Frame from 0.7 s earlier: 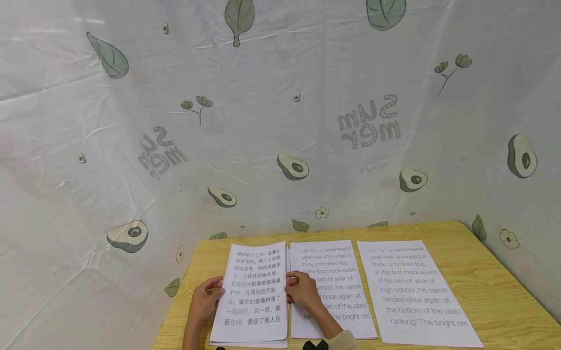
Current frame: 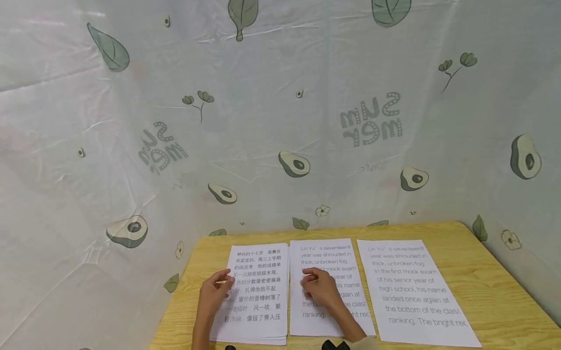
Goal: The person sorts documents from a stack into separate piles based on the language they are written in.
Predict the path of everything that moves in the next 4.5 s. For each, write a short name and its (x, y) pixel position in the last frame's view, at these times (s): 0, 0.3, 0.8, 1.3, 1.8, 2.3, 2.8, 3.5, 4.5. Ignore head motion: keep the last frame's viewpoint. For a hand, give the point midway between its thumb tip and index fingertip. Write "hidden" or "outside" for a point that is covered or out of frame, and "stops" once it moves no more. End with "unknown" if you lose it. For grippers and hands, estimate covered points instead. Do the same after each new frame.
paper sheet with English text: (327, 285) (327, 285) (327, 285) (327, 285) (327, 285) (326, 285) (327, 284) (327, 280) (340, 278)
left hand: (237, 275) (256, 271) (276, 270) (293, 269) (298, 273) (299, 276) (301, 273) (299, 274) (310, 272)
right hand: (307, 277) (320, 275) (345, 273) (364, 273) (363, 277) (362, 277) (359, 274) (363, 272) (378, 270)

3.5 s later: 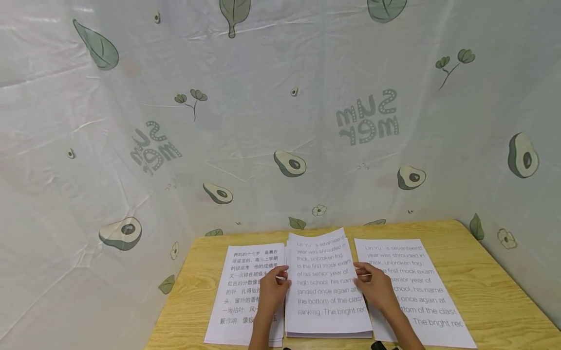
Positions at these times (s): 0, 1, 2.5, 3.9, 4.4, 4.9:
paper sheet with English text: (323, 281) (336, 278) (401, 285) stops
left hand: (295, 274) (306, 273) (364, 274) (367, 271) (341, 272) (310, 271)
right hand: (359, 273) (375, 270) (440, 276) (447, 278) (409, 276) (376, 274)

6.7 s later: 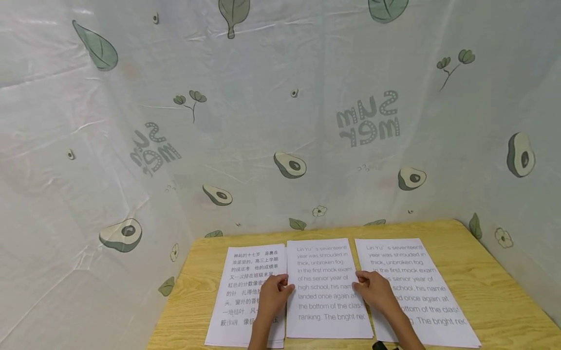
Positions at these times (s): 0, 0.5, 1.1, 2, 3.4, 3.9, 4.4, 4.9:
paper sheet with English text: (324, 287) (325, 286) (325, 286) (324, 284) (337, 278) (359, 278) (380, 282) (399, 284)
left hand: (297, 281) (298, 280) (298, 281) (297, 278) (306, 275) (326, 275) (347, 278) (365, 277)
right hand: (360, 279) (360, 277) (361, 279) (358, 275) (374, 271) (397, 270) (421, 276) (440, 276)

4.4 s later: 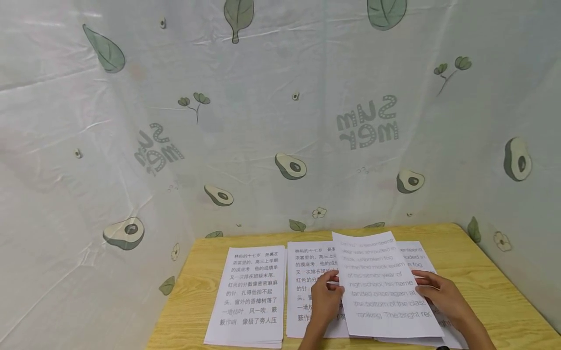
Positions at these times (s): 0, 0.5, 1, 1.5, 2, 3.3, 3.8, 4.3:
paper sheet with English text: (379, 284) (398, 285) (408, 287) stops
left hand: (346, 279) (364, 278) (374, 280) (375, 280) (355, 273) (296, 275) (294, 280) (295, 281)
right hand: (419, 278) (438, 279) (448, 284) (449, 285) (440, 281) (366, 277) (362, 281) (360, 282)

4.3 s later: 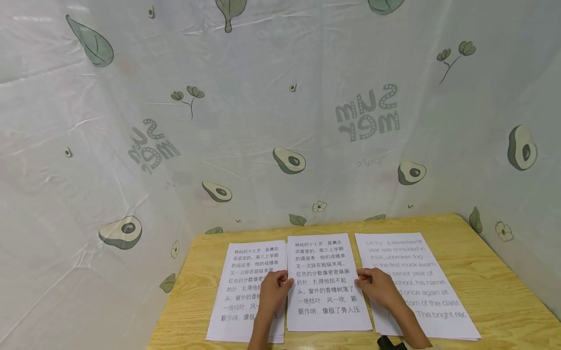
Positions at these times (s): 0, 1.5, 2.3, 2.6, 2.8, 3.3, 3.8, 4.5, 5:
paper sheet with Chinese text: (323, 280) (327, 279) (328, 274) (326, 273) (320, 275) (299, 275) (276, 279) (254, 285) (251, 288)
left hand: (296, 276) (299, 275) (299, 272) (297, 271) (292, 272) (270, 274) (249, 279) (226, 282) (223, 285)
right hand: (361, 276) (362, 274) (365, 270) (364, 268) (358, 269) (336, 269) (314, 274) (290, 280) (287, 281)

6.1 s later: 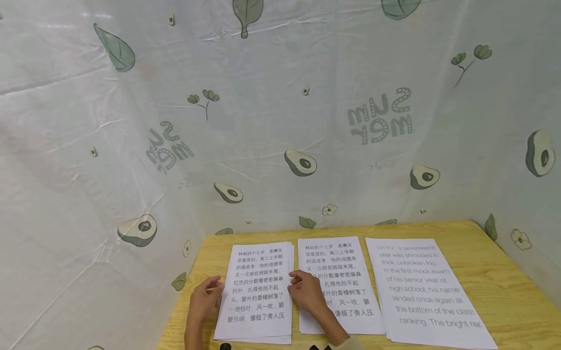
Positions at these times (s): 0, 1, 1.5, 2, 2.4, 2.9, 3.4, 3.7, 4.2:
paper sheet with Chinese text: (336, 284) (336, 284) (336, 284) (336, 284) (344, 285) (345, 287) (347, 286) (352, 287) (352, 285)
left hand: (227, 281) (289, 272) (305, 271) stops
right hand: (294, 281) (341, 272) (366, 271) (375, 273) (375, 277) (373, 279) (370, 276) stops

